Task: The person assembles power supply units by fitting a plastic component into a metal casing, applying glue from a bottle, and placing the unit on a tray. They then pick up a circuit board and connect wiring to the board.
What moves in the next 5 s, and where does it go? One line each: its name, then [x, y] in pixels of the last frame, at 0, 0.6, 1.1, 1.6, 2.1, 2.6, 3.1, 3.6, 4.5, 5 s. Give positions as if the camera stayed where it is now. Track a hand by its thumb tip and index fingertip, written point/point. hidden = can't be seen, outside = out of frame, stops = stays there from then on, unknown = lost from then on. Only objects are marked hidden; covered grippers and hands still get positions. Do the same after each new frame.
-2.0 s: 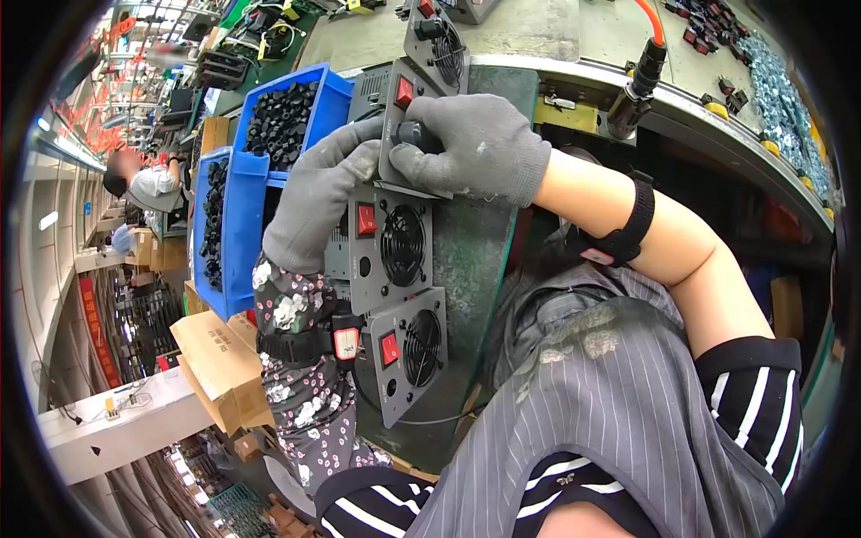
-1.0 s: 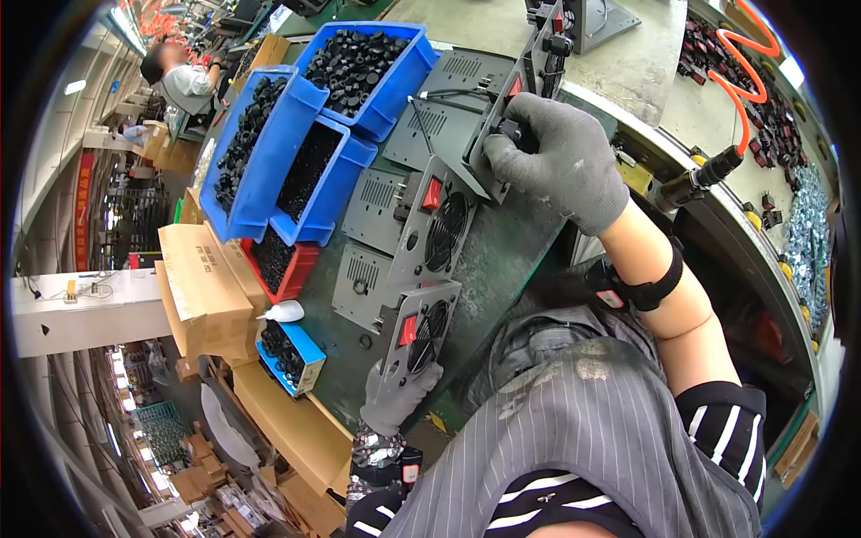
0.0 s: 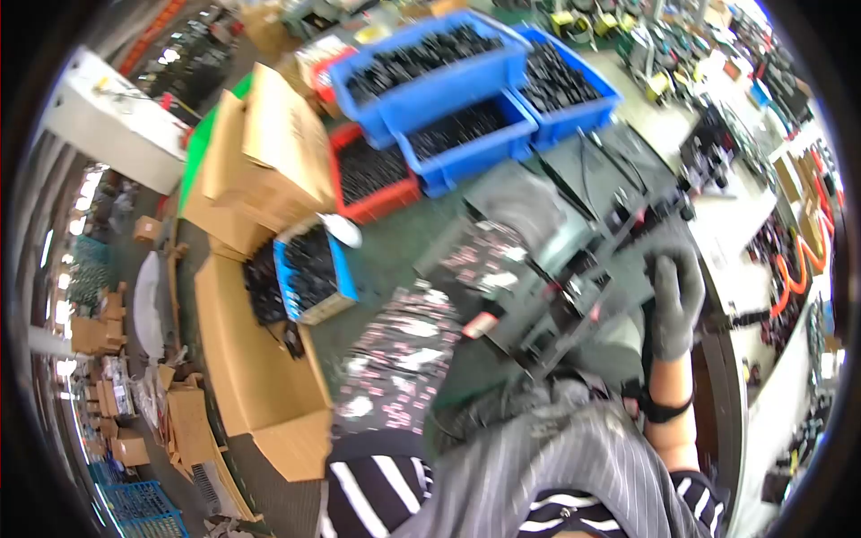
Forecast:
black plastic cable gland: [579, 229] [652, 278] [659, 276] [622, 248] [630, 250] [624, 250] [615, 252] [618, 252] [627, 248] [626, 251]
black plastic ring nut: hidden hidden [467, 263] [574, 214] [614, 233] hidden hidden hidden [617, 234] [612, 235]
left hand: [556, 219]/[543, 213] [666, 298]/[672, 251] [464, 271]/[463, 260] [569, 219]/[569, 207] [604, 236]/[612, 230] [604, 236]/[603, 231] [607, 233]/[607, 231] [610, 233]/[615, 214] [610, 238]/[621, 221] [611, 238]/[619, 219]
right hand: [661, 262]/[654, 256] [633, 302]/[679, 257] [654, 292]/[668, 262] [615, 256]/[631, 234] [616, 256]/[632, 239] [617, 255]/[630, 241] [615, 259]/[631, 236] [612, 252]/[628, 244] [623, 255]/[624, 253] [618, 251]/[622, 257]

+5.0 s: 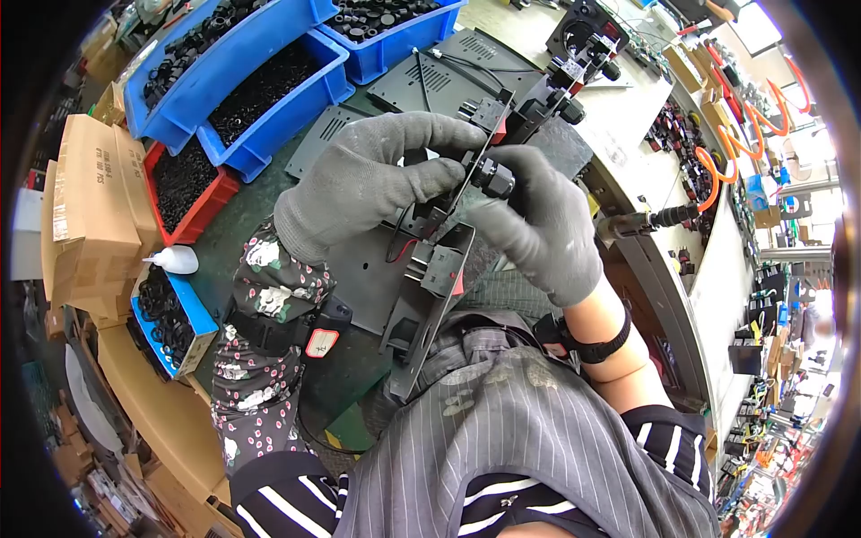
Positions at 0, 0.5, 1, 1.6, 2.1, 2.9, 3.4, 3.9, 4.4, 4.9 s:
black plastic cable gland: [492, 178] [489, 169] [498, 167] [508, 164] [497, 172] [491, 169] [494, 188] [494, 181] [494, 180] [501, 175]
black plastic ring nut: [467, 163] hidden hidden [251, 346] [274, 295] [368, 226] [463, 167] [467, 162] hidden hidden
grey metal casing with fan and red switch: [424, 159] [410, 170] [410, 170] [410, 170] [410, 170] [426, 156] [428, 157] [428, 151] [412, 168] [407, 173]
left hand: [460, 171]/[470, 141] [427, 113]/[447, 109] [133, 131]/[159, 103] [231, 363]/[227, 351] [274, 310]/[270, 299] [449, 177]/[457, 159] [458, 174]/[472, 144] [460, 172]/[471, 140] [460, 174]/[476, 142] [462, 180]/[475, 146]
right hand: [474, 188]/[486, 188] [485, 174]/[484, 185] [502, 167]/[487, 159] [484, 180]/[491, 147] [475, 188]/[495, 144] [475, 179]/[483, 183] [475, 196]/[494, 171] [471, 184]/[499, 158] [487, 181]/[520, 149] [485, 199]/[506, 191]

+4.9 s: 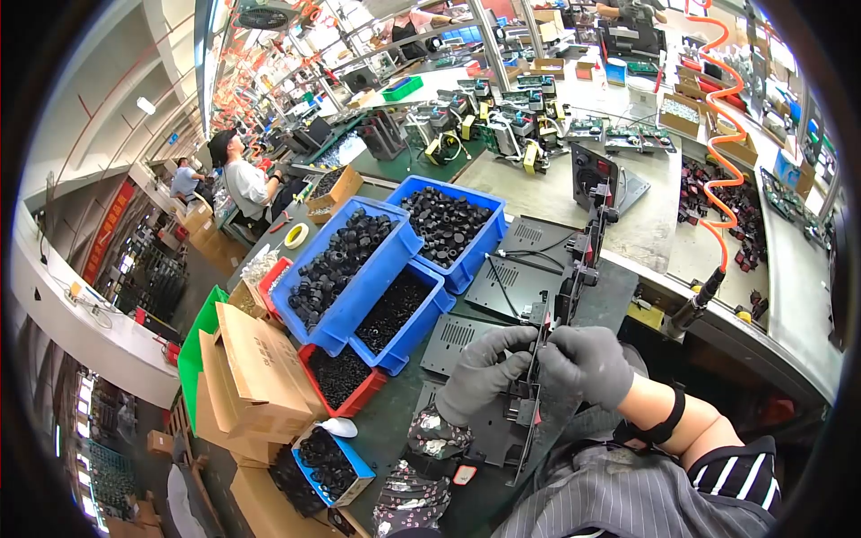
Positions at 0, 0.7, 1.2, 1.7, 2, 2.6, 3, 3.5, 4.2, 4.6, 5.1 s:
grey metal casing with fan and red switch: [504, 352] [501, 349] [513, 350] [516, 352] [512, 339] [510, 330] [510, 333] [521, 329] [509, 331] [501, 349] [501, 349]
left hand: [528, 356]/[534, 330] [512, 352]/[519, 332] [509, 340]/[509, 325] [511, 344]/[518, 331] [521, 343]/[525, 329] [526, 343]/[528, 327] [524, 343]/[526, 327] [542, 341]/[545, 332] [518, 341]/[520, 330] [512, 483]/[495, 461] [503, 453]/[502, 445]
right hand: [544, 363]/[559, 352] [544, 347]/[540, 354] [547, 360]/[553, 336] [545, 360]/[556, 343] [546, 339]/[543, 365] [537, 355]/[551, 336] [535, 359]/[545, 333] [547, 356]/[554, 345] [531, 357]/[539, 353] [557, 375]/[561, 380] [548, 376]/[546, 381]

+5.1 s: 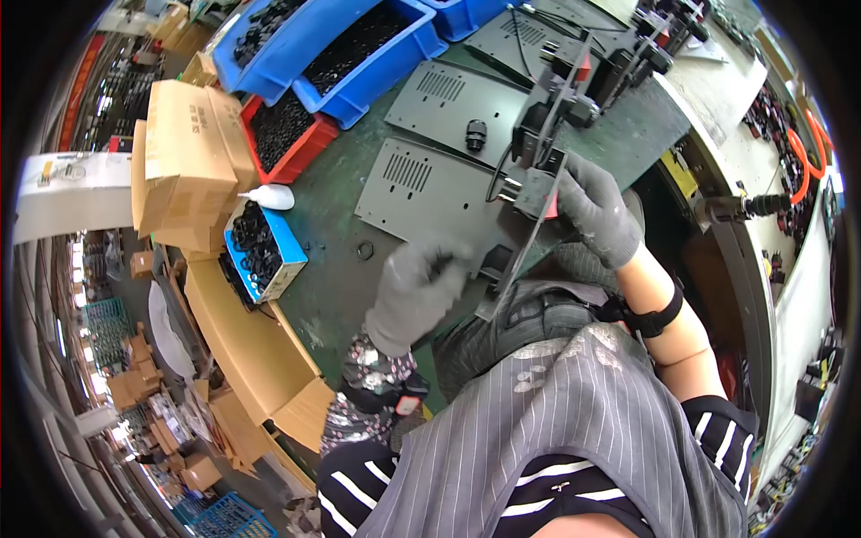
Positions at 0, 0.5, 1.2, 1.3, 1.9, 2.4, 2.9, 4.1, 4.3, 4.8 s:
black plastic cable gland: [475, 136] [453, 107] [502, 394] [552, 379] [548, 294] [515, 283] [522, 274] [547, 278] [546, 287] [531, 273]
black plastic ring nut: [365, 250] [365, 250] [365, 250] [365, 250] [413, 250] [509, 249] hidden [507, 253] [510, 255] hidden
left hand: [463, 263]/[465, 250] [463, 110]/[447, 88] [513, 394]/[519, 326] [466, 347]/[464, 304] [414, 257]/[409, 237] [488, 273]/[498, 244] [505, 278]/[514, 245] [504, 277]/[518, 228] [502, 276]/[516, 228] [451, 299]/[469, 255]
right hand: [553, 174]/[548, 181] [575, 184]/[564, 178] [535, 394]/[510, 388] [548, 377]/[534, 369] [544, 291]/[566, 257] [523, 288]/[541, 248] [522, 274]/[545, 250] [521, 296]/[544, 263] [528, 292]/[563, 249] [520, 282]/[544, 242]

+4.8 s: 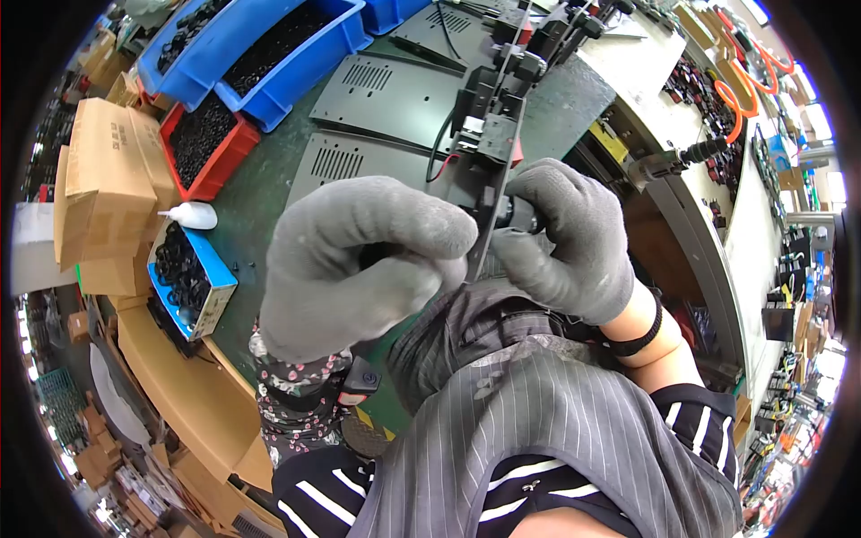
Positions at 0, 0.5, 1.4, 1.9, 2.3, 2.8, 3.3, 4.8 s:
grey metal casing with fan and red switch: [430, 182] [430, 182] [430, 182] [482, 182] [472, 184] [479, 184] [475, 185] [410, 192]
left hand: [431, 260]/[446, 201] [433, 274]/[460, 193] [444, 276]/[443, 250] [476, 235]/[470, 174] [484, 233]/[463, 162] [487, 223]/[472, 171] [476, 222]/[470, 170] [205, 208]/[176, 222]
right hand: [492, 244]/[509, 198] [488, 247]/[507, 203] [533, 204]/[514, 244] [503, 228]/[498, 223] [484, 246]/[517, 196] [481, 244]/[512, 202] [478, 226]/[504, 209] [526, 144]/[528, 138]

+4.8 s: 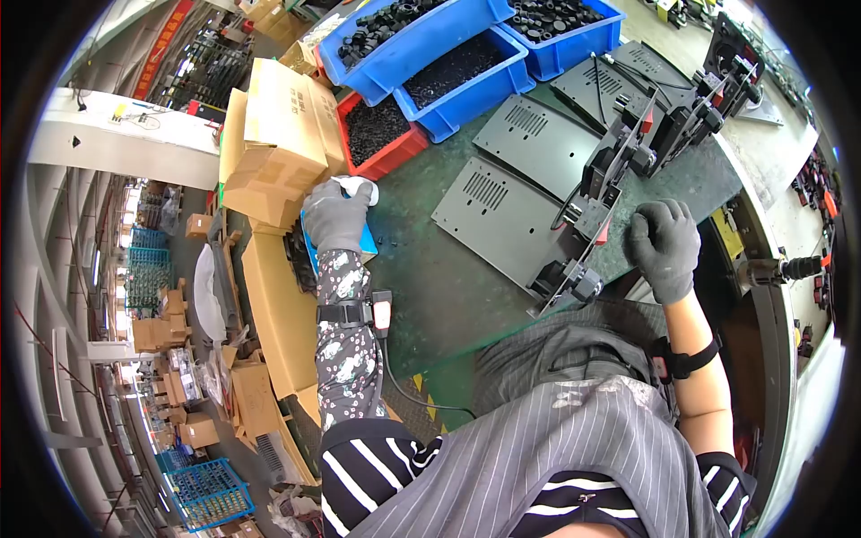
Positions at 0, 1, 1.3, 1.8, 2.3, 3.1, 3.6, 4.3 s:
white glue bottle: [358, 190] [467, 277] [462, 277] [462, 272] [517, 130] [549, 87] [649, 64] [664, 44]
left hand: [368, 186]/[339, 188] [473, 297]/[474, 264] [467, 285]/[470, 256] [459, 273]/[468, 250] [520, 149]/[524, 126] [540, 108]/[550, 91] [638, 65]/[638, 47] [652, 46]/[648, 31]

